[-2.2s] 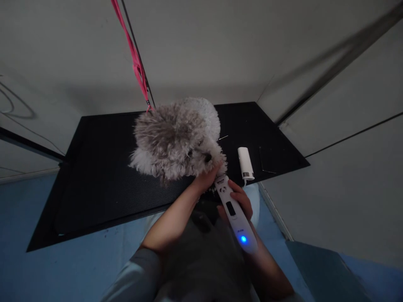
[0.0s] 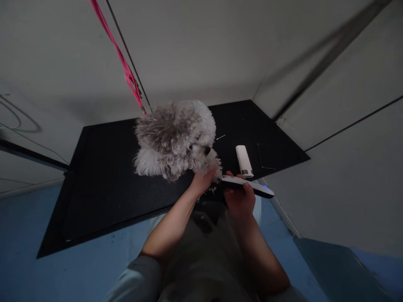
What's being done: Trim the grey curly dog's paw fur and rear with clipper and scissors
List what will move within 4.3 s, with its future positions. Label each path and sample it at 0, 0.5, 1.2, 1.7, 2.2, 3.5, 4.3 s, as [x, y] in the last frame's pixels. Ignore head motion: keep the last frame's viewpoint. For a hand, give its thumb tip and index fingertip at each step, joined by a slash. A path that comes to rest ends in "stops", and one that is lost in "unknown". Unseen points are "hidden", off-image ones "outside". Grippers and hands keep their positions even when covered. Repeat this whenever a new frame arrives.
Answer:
white electric pet clipper: [247, 186] [245, 220] [247, 187] [243, 204] [236, 219] [217, 152] hidden
grey curly dog: [178, 140] [175, 139] [179, 139] [185, 140] [189, 138] [171, 142] [175, 142]
left hand: [215, 163]/[216, 158] [213, 162]/[215, 158] [213, 166]/[214, 161] [211, 165]/[211, 159] [211, 164]/[211, 154] [160, 189]/[160, 188] [202, 150]/[201, 164]
right hand: [243, 181]/[238, 176] [229, 210]/[234, 199] [233, 196]/[228, 176] [227, 205]/[231, 190] [217, 207]/[224, 197] [217, 147]/[215, 151] unknown

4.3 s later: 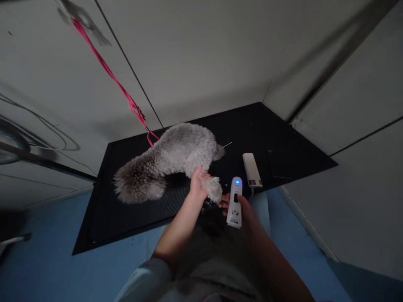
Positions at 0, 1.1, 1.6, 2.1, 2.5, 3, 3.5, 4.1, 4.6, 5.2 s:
white electric pet clipper: hidden [226, 227] [249, 213] [240, 216] [240, 213] [244, 211] [244, 214] [246, 207] [238, 218] [227, 234]
grey curly dog: [174, 157] [160, 167] [156, 162] [154, 164] [155, 166] [161, 165] [161, 165] [160, 168] [159, 170] [155, 171]
left hand: [202, 163]/[200, 177] [200, 187]/[207, 197] [205, 183]/[204, 184] [204, 182]/[204, 183] [204, 181]/[204, 182] [202, 181]/[201, 181] stops

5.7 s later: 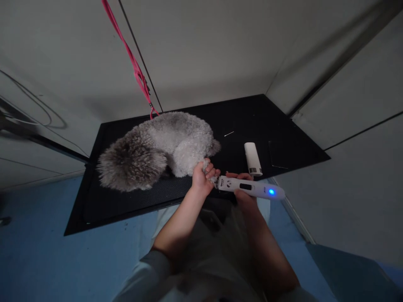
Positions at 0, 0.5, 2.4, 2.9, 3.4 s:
white electric pet clipper: [251, 188] [252, 187] hidden [236, 191] [254, 199]
grey curly dog: [161, 149] [159, 150] [205, 148] [209, 148] [208, 151]
left hand: [208, 162]/[206, 164] [207, 161]/[205, 164] [228, 167]/[229, 167] [237, 167]/[239, 171] [240, 172]/[237, 169]

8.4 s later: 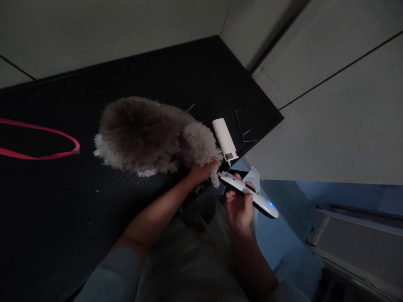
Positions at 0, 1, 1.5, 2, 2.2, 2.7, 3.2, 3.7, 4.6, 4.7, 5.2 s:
white electric pet clipper: [249, 194] [244, 187] [247, 203] [239, 225] [212, 227] [215, 222] [218, 217] [216, 214] [232, 193] [241, 197] [259, 209]
left hand: [217, 160]/[215, 169] [218, 160]/[216, 164] [220, 159]/[218, 160] [220, 157]/[218, 154] [219, 155]/[218, 155] [220, 155]/[220, 154] [221, 156]/[221, 157] [222, 157]/[222, 157] [218, 173]/[214, 177] [219, 174]/[215, 178] [220, 172]/[219, 169]
right hand: [249, 194]/[247, 185] [246, 184]/[243, 179] [233, 196]/[244, 190] [218, 213]/[234, 204] [210, 212]/[212, 195] unknown

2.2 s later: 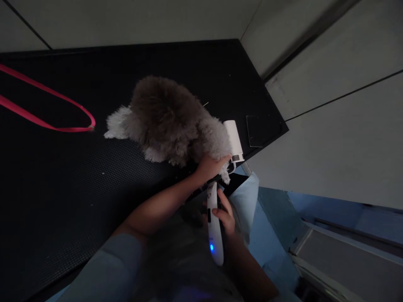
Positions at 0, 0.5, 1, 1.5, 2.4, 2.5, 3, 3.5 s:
white electric pet clipper: [215, 223] [217, 218] [219, 215] [218, 212] [239, 192] [247, 197] [263, 210] [262, 205]
left hand: [230, 154]/[228, 154] [232, 154]/[231, 154] [233, 155]/[232, 156] [233, 156]/[232, 156] [228, 172]/[223, 175] [229, 172]/[224, 175] [229, 171]/[228, 168] [230, 170]/[228, 168]

